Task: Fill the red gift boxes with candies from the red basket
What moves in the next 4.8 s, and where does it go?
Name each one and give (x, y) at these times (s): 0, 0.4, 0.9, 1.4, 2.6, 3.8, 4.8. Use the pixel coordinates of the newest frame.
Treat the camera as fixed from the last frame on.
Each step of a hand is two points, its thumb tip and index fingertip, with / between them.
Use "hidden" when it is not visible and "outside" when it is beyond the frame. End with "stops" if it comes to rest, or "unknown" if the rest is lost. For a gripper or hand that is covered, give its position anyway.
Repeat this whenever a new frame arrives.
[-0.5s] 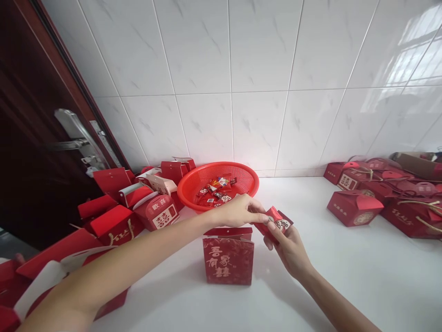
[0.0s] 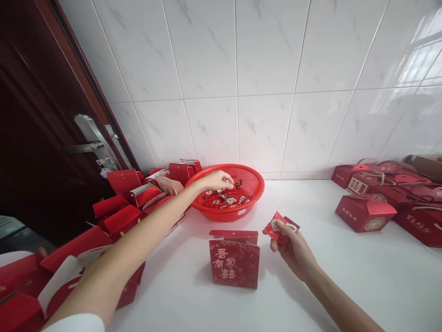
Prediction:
handful of red wrapped candies: (280, 227) (277, 228) (274, 232) stops
left hand: (236, 191)/(236, 188) (230, 212)/(229, 208) (234, 211)/(232, 209) (237, 186)/(240, 189) (248, 186)/(251, 180) (226, 203)/(223, 202) unknown
right hand: (275, 219)/(273, 229) (269, 225)/(264, 224) (263, 235)/(263, 232) (263, 237)/(261, 228) (265, 232)/(261, 225) (265, 231)/(260, 230) (264, 234)/(260, 232)

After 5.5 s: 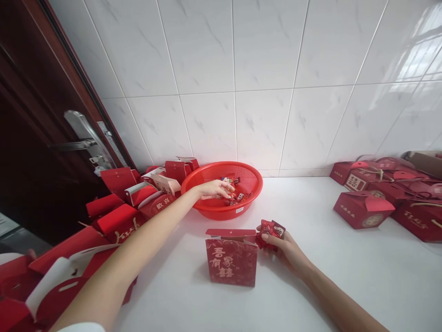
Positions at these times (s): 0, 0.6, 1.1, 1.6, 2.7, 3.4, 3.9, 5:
left hand: (232, 199)/(235, 193) (232, 192)/(234, 187) (237, 191)/(235, 192) (227, 186)/(225, 185) (228, 178)/(226, 180) (224, 185)/(221, 185) (227, 182)/(226, 182) (227, 256)/(243, 256)

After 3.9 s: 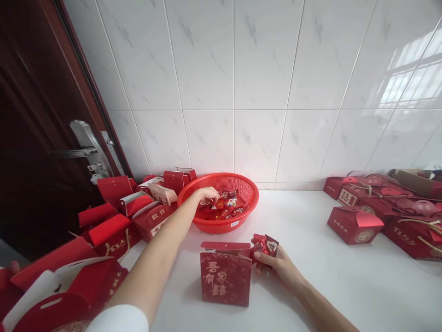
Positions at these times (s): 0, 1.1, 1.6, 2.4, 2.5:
red floral gift box with gold characters: (226, 276) (226, 276) (228, 279) (233, 283) (236, 284)
left hand: (224, 194)/(223, 194) (222, 271)/(237, 270) (221, 279)/(237, 284) (228, 239)/(244, 231) (227, 237)/(245, 233)

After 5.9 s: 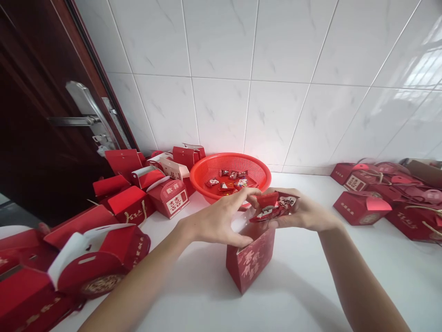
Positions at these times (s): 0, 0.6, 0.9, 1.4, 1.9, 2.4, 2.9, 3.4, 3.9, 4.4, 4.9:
red floral gift box with gold characters: (251, 255) (251, 254) (251, 254) (250, 253) (248, 243) (247, 243) (246, 242) (247, 241) (248, 241) (248, 232) (254, 225)
handful of red wrapped candies: (274, 206) (270, 219) (277, 216) (266, 217) (271, 222) (264, 219) (257, 219) hidden hidden hidden hidden
left hand: (251, 244)/(263, 196) (250, 247)/(263, 191) (250, 248)/(263, 194) (249, 243)/(265, 199) (237, 223)/(233, 222) (234, 225)/(238, 224) (238, 223)/(236, 224) (239, 224)/(241, 222) (239, 230)/(252, 200) (240, 212)/(252, 207) (242, 195)/(248, 183)
right hand: (269, 229)/(252, 205) (263, 247)/(264, 230) (259, 234)/(268, 228) (247, 225)/(253, 226) (261, 226)/(271, 226) (249, 222)/(268, 223) (244, 218)/(268, 219) (258, 219)/(264, 226) (269, 233)/(265, 207) (263, 215)/(264, 218) (265, 197)/(256, 198)

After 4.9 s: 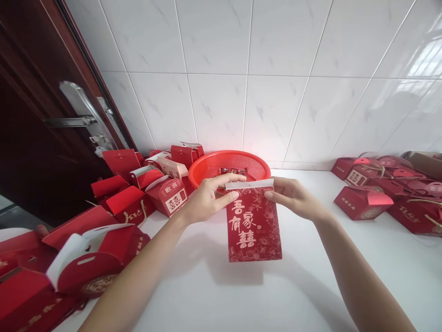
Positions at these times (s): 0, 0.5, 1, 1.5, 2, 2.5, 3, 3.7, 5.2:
left hand: (240, 193)/(246, 180) (244, 193)/(246, 173) (244, 195)/(247, 181) (246, 199)/(248, 186) (244, 189)/(248, 187) (244, 189)/(246, 192) (243, 188)/(245, 192) (242, 181)/(234, 198) (245, 186)/(241, 194)
right hand: (263, 194)/(254, 195) (267, 188)/(262, 191) (268, 188)/(262, 191) (267, 186)/(263, 192) (268, 185)/(265, 191) (268, 186)/(265, 193) (266, 187)/(264, 195) (267, 185)/(267, 193) (262, 186)/(263, 199)

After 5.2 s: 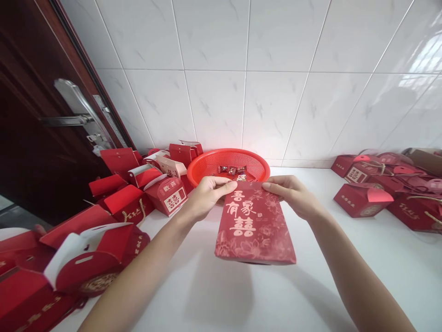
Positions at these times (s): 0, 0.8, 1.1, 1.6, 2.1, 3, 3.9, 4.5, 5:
red floral gift box with gold characters: (254, 223) (256, 219) (298, 198) (343, 198) (344, 197) (348, 195) stops
red gift box with white lining and rounded handle flaps: (97, 262) (97, 262) (97, 262) (97, 262) (97, 262) (108, 262) (261, 233) (254, 232) (249, 237)
left hand: (243, 184)/(239, 193) (247, 186)/(246, 182) (247, 197)/(246, 195) (235, 234)/(232, 234) (221, 228)/(222, 230) (126, 250)/(125, 243) (256, 249)/(270, 249) (239, 241)/(241, 249) (241, 257)/(243, 213)
right hand: (260, 184)/(262, 197) (264, 186)/(269, 197) (314, 173)/(318, 186) (350, 188)/(360, 199) unknown

